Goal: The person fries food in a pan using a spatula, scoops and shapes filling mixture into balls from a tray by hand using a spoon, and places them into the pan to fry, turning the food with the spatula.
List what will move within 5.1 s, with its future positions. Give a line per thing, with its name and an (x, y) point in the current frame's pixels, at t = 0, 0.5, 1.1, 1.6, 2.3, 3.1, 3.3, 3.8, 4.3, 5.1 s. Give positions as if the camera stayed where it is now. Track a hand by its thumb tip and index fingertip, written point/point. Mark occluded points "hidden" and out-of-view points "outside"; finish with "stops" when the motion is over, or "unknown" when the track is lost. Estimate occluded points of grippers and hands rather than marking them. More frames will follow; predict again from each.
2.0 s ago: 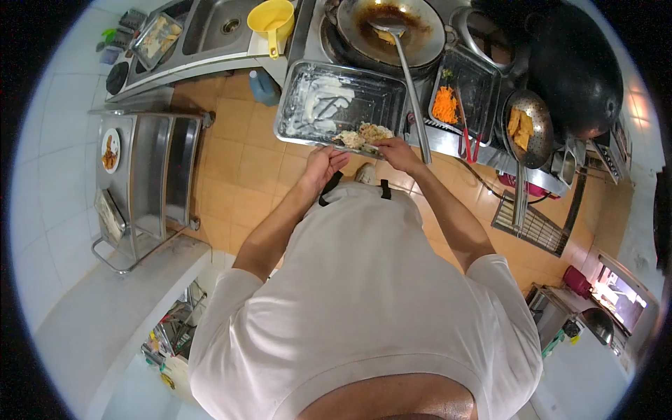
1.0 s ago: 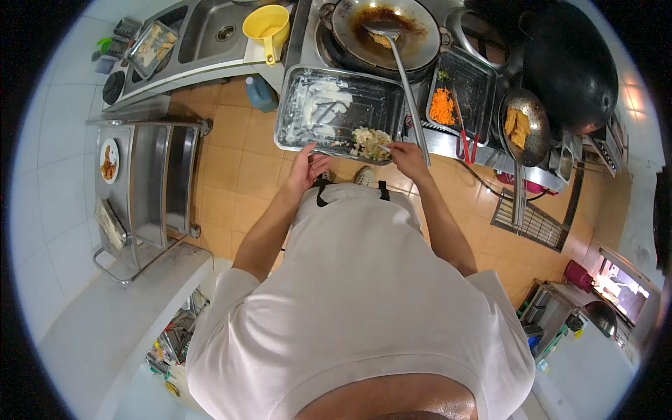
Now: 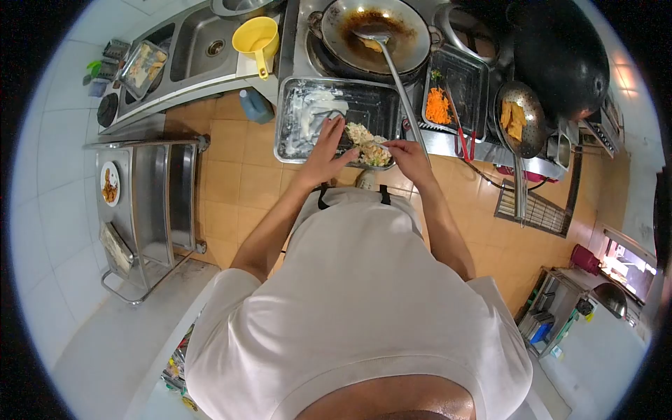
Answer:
metal spoon: (378, 144) (383, 141) (387, 141) (385, 140) (387, 134) (389, 134) stops
ball of filling mixture: (358, 133) (364, 131) (368, 131) (364, 131) (370, 127) stops
left hand: (356, 153)/(341, 121) (365, 149)/(356, 116) (367, 148)/(363, 121) (367, 136)/(367, 117) (369, 140)/(373, 116) (371, 143)/(375, 114) (369, 148)/(381, 116) (367, 145)/(378, 126) (369, 142)/(379, 127) (379, 137)/(382, 130)
right hand: (390, 149)/(385, 146) (396, 146)/(391, 144) (400, 145)/(395, 143) (399, 145)/(392, 142) (400, 139)/(393, 136) (403, 139)/(396, 136) (404, 141)/(397, 138) stops

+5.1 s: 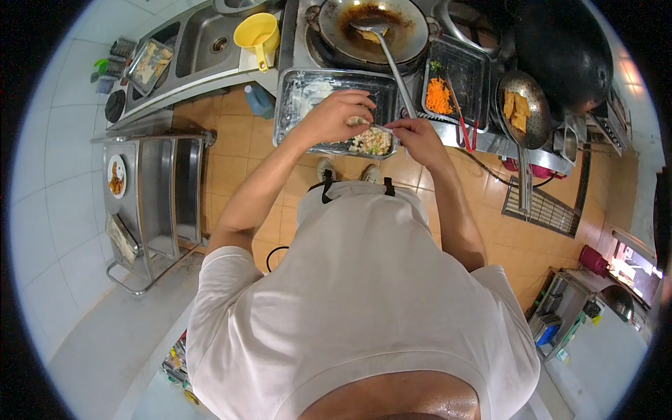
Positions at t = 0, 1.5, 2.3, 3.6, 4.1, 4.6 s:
left hand: (364, 127)/(367, 120) (362, 123)/(367, 114) (360, 130)/(368, 101) (356, 124)/(359, 87) (357, 127)/(358, 90) (353, 121)/(349, 95)

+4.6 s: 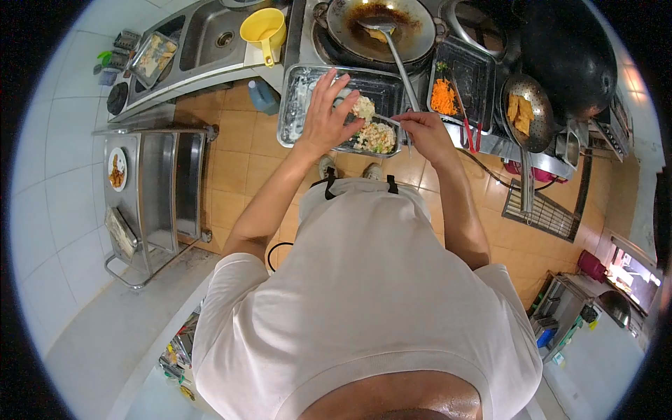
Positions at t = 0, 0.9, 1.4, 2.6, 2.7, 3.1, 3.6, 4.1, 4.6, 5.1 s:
left hand: (360, 118)/(359, 92) (359, 117)/(347, 78) (359, 110)/(347, 73) (348, 94)/(351, 73) (345, 93)/(348, 74) (350, 97)/(357, 84) (344, 97)/(355, 83) (348, 97)/(357, 80) (350, 96)/(358, 80) (355, 97)/(363, 85)

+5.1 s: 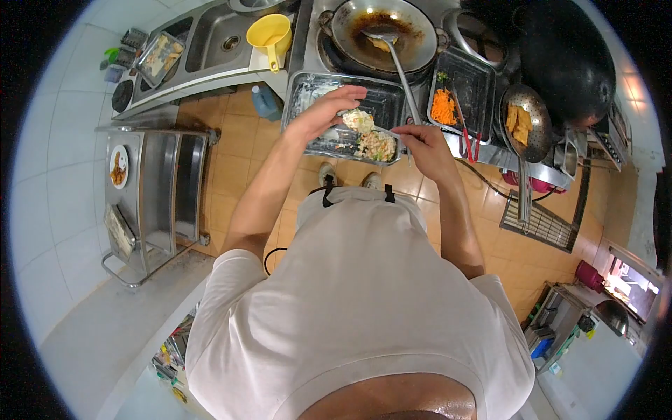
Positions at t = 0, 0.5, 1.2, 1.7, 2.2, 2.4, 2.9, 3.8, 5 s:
metal spoon: (382, 130) (383, 131) (384, 130) (384, 129) (387, 129) (387, 129) (387, 130) (391, 129) (395, 124)
ball of filling mixture: (358, 120) (360, 121) (361, 120) (362, 120) (369, 122) (369, 123) (369, 118) (370, 121) (371, 112)
left hand: (357, 104)/(365, 92) (361, 107)/(370, 96) (365, 112)/(377, 90) (374, 108)/(381, 86) (376, 116)/(384, 89) (378, 117)/(385, 88) (374, 127)/(387, 93) (374, 129)/(382, 123) (369, 124)/(379, 87)
right hand: (403, 137)/(394, 134) (404, 137)/(396, 133) (405, 135)/(397, 132) (405, 135)/(396, 131) (406, 134)/(399, 130) (406, 134)/(400, 131) (407, 135)/(400, 132) (410, 135)/(402, 132) (415, 129)/(407, 127)

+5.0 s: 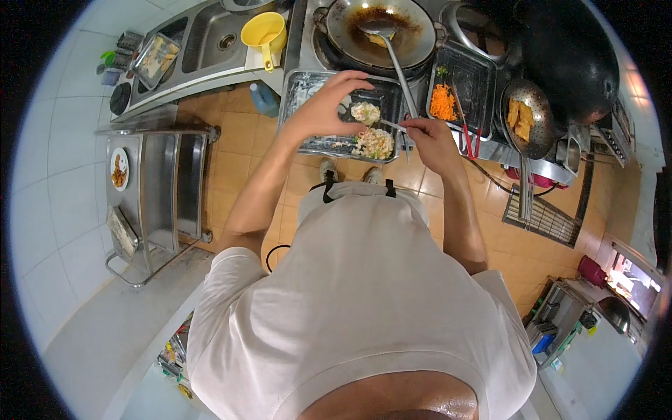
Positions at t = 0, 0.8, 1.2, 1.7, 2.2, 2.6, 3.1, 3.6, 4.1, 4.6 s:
ball of filling mixture: (365, 112) (366, 104) (367, 105) (360, 114) (358, 116) (359, 115) (356, 115) (356, 116) stops
left hand: (363, 125)/(372, 86) (369, 118)/(354, 91) (369, 118)/(362, 97) (360, 128)/(372, 101) (351, 130)/(367, 112) (342, 114)/(365, 97) (344, 119)/(366, 106) (347, 120)/(367, 104) (348, 122)/(372, 88) (333, 118)/(367, 87)

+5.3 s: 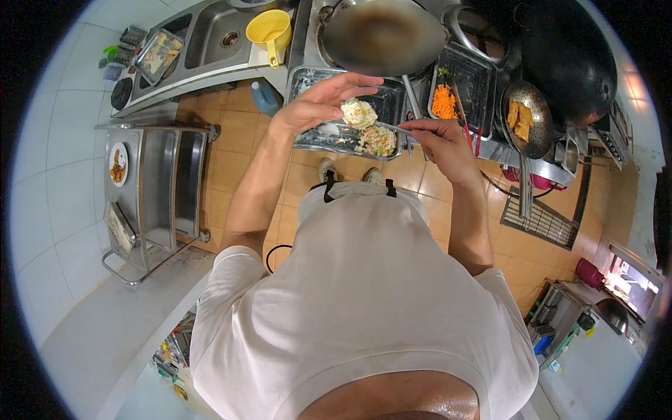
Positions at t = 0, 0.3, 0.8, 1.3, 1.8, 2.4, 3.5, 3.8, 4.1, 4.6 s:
left hand: (341, 115)/(375, 82) (350, 119)/(377, 82) (350, 112)/(376, 78) (346, 107)/(369, 85) (346, 100)/(358, 90) (359, 107)/(360, 87) (345, 78)/(367, 81) (347, 70)/(380, 96) (346, 66)/(382, 105) (352, 68)/(382, 109)

